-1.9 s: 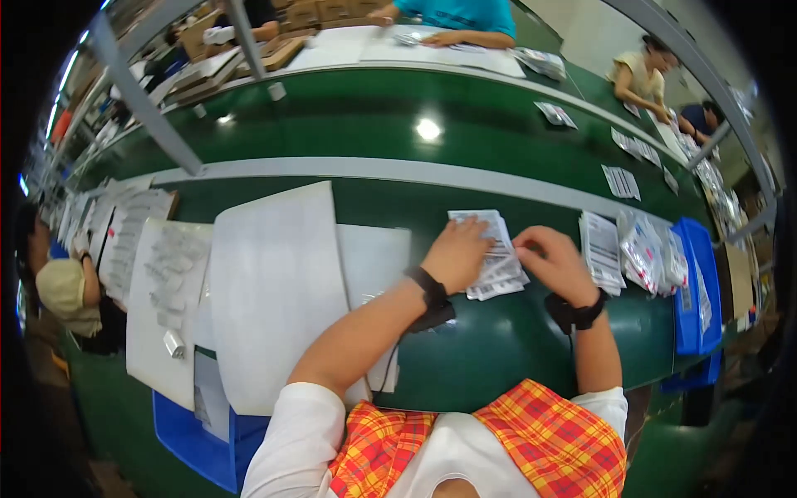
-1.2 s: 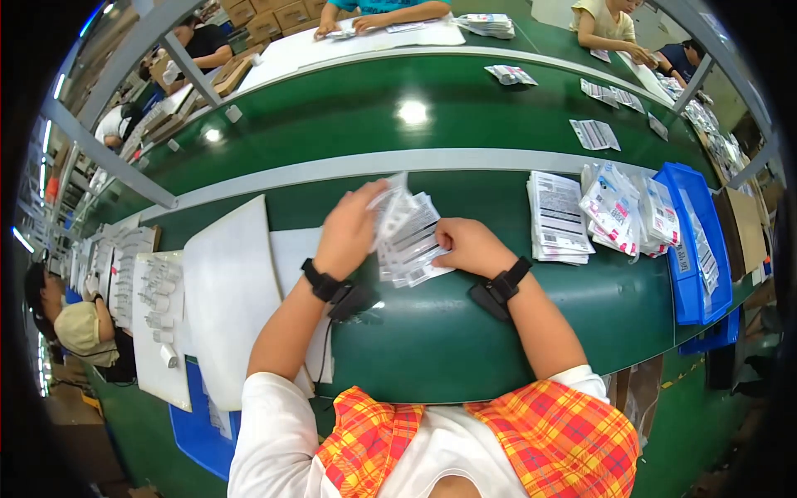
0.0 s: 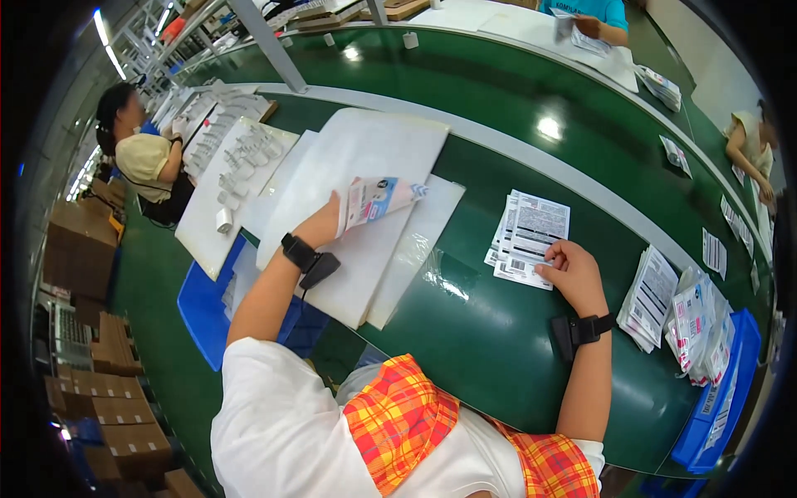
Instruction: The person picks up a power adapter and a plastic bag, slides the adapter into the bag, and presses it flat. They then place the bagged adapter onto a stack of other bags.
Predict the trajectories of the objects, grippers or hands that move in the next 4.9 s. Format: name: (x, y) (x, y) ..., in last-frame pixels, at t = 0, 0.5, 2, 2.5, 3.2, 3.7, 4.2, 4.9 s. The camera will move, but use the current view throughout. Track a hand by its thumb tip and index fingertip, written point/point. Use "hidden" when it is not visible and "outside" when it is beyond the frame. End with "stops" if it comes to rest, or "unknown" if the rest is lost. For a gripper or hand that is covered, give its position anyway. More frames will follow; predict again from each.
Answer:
printed plastic bag: (377, 199) (395, 182) (532, 236) (531, 230) (529, 235) (526, 242) (528, 204) (423, 104)
left hand: (354, 208)/(357, 186) (373, 184)/(383, 168) (516, 235)/(539, 219) (516, 234)/(541, 214) (514, 237)/(539, 229) (511, 232)/(535, 226) (510, 206)/(533, 191) (402, 86)/(420, 78)
right hand: (540, 271)/(551, 262) (543, 271)/(552, 261) (492, 286)/(519, 248) (495, 283)/(519, 252) (495, 287)/(514, 260) (493, 300)/(511, 267) (508, 285)/(508, 267) (527, 229)/(530, 231)

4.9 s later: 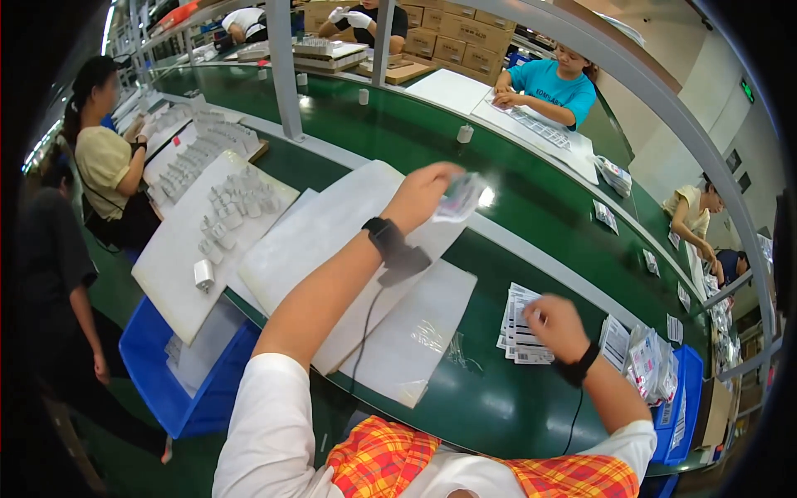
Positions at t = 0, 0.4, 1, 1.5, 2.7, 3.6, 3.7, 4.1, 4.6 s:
printed plastic bag: (460, 197) (444, 196) (437, 216) (437, 199) (511, 285) (553, 297) (559, 291) (554, 283) (544, 295)
white power adapter: (464, 133) (464, 133) (485, 138) (583, 197) (557, 326) (547, 324) (546, 323) (543, 322) hidden
left hand: (445, 176)/(459, 171) (423, 195)/(436, 194) (429, 208)/(439, 208) (429, 202)/(439, 198) (518, 318)/(527, 291) (540, 306)/(547, 279) (550, 302)/(552, 278) (548, 285)/(540, 286) (526, 315)/(524, 312)
right hand: (530, 312)/(530, 313) (479, 181)/(479, 172) (479, 146)/(482, 144) (578, 197)/(571, 188) (525, 333)/(533, 314) (564, 311)/(566, 307) (578, 306)/(576, 300) (566, 301)/(559, 296) (567, 323)/(564, 315)

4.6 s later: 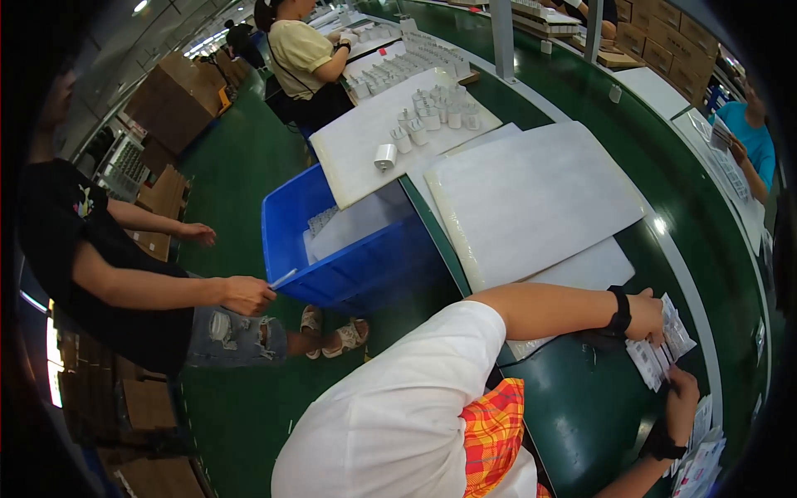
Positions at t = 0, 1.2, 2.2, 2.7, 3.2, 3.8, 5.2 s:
printed plastic bag: (673, 334) (677, 337) (724, 362) (706, 322) hidden hidden hidden
left hand: (651, 341)/(650, 338) (641, 351)/(656, 353) (635, 347)/(653, 331) (632, 359)/(655, 332) (644, 321)/(655, 317) (647, 315)/(659, 310) (646, 337)/(667, 330)
right hand: (676, 374)/(678, 365) (648, 392)/(649, 390) outside/(687, 493) (668, 363)/(698, 328) (687, 332)/(697, 317) (642, 350)/(644, 338) (605, 406)/(630, 369)

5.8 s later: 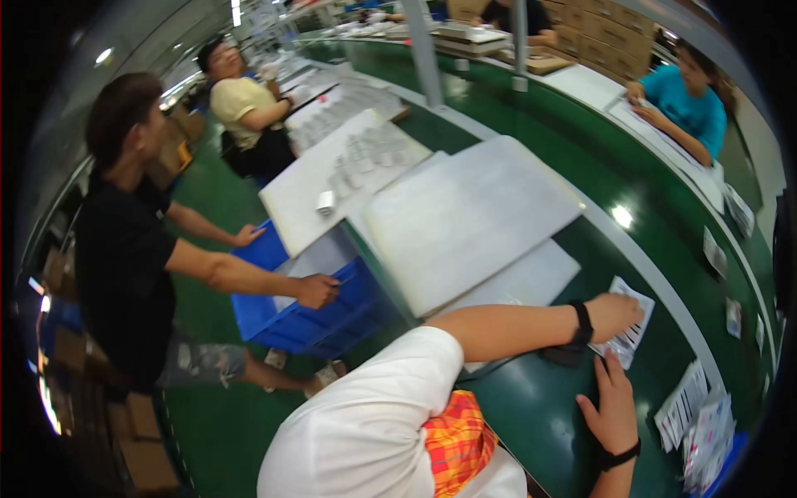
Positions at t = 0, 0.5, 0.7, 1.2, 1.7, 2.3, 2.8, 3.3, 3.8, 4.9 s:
left hand: (621, 328)/(630, 319) (617, 322)/(628, 313) (613, 323)/(629, 312) (612, 325)/(631, 310) (607, 318)/(628, 310) (610, 318)/(623, 310) (609, 318)/(626, 306) (610, 319)/(624, 303) (610, 323)/(620, 309) (611, 325)/(616, 307)

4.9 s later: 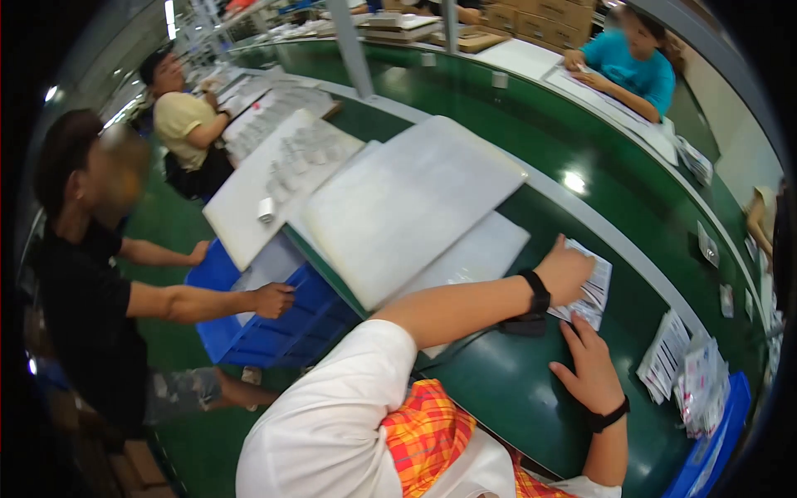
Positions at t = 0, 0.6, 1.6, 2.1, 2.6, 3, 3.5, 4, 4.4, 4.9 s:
printed plastic bag: (587, 284) (591, 283) (589, 282) (590, 282) (590, 282) (588, 283) (585, 283) (585, 284) (592, 280) (609, 232)
left hand: (578, 290)/(581, 271) (579, 295)/(580, 279) (579, 288)/(588, 277) (578, 288)/(588, 278) (578, 289)/(586, 277) (579, 290)/(585, 277) (575, 288)/(580, 278) (572, 288)/(576, 276) (579, 278)/(595, 267) (595, 230)/(616, 208)

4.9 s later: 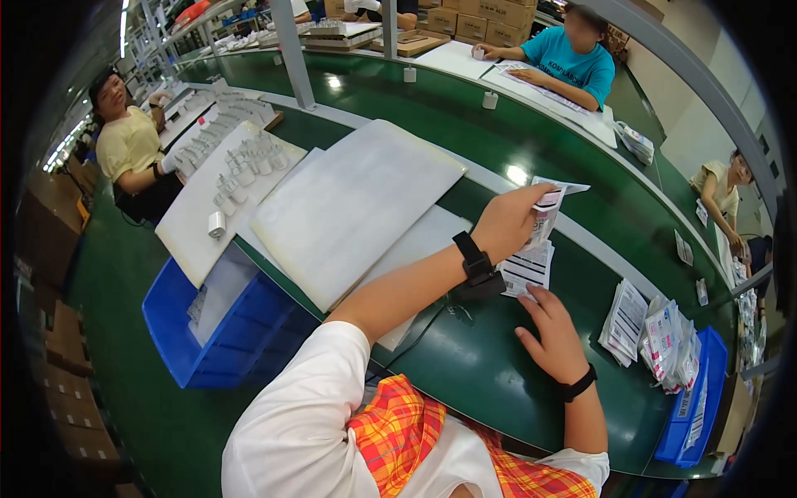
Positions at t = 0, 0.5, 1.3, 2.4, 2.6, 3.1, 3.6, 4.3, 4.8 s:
printed plastic bag: (548, 212) (547, 228) (488, 219) (531, 257) (530, 250) (534, 256) (558, 266) (549, 245) (547, 266)
white power adapter: (489, 101) (489, 101) (506, 107) (568, 276) (556, 281) hidden hidden (544, 271) hidden
left hand: (534, 211)/(553, 189) (518, 219)/(537, 207) (474, 227)/(497, 211) (523, 276)/(534, 263) (525, 274)/(534, 258) (530, 285)/(540, 261) (542, 267)/(554, 256) (531, 227)/(535, 235) (519, 279)/(535, 280)
right hand: (523, 335)/(523, 304) (532, 320)/(530, 298) (508, 110)/(524, 95) (542, 288)/(565, 267) (536, 297)/(557, 270) (536, 293)/(551, 282) (568, 282)/(575, 275) (562, 259)/(551, 264) (526, 304)/(525, 302)

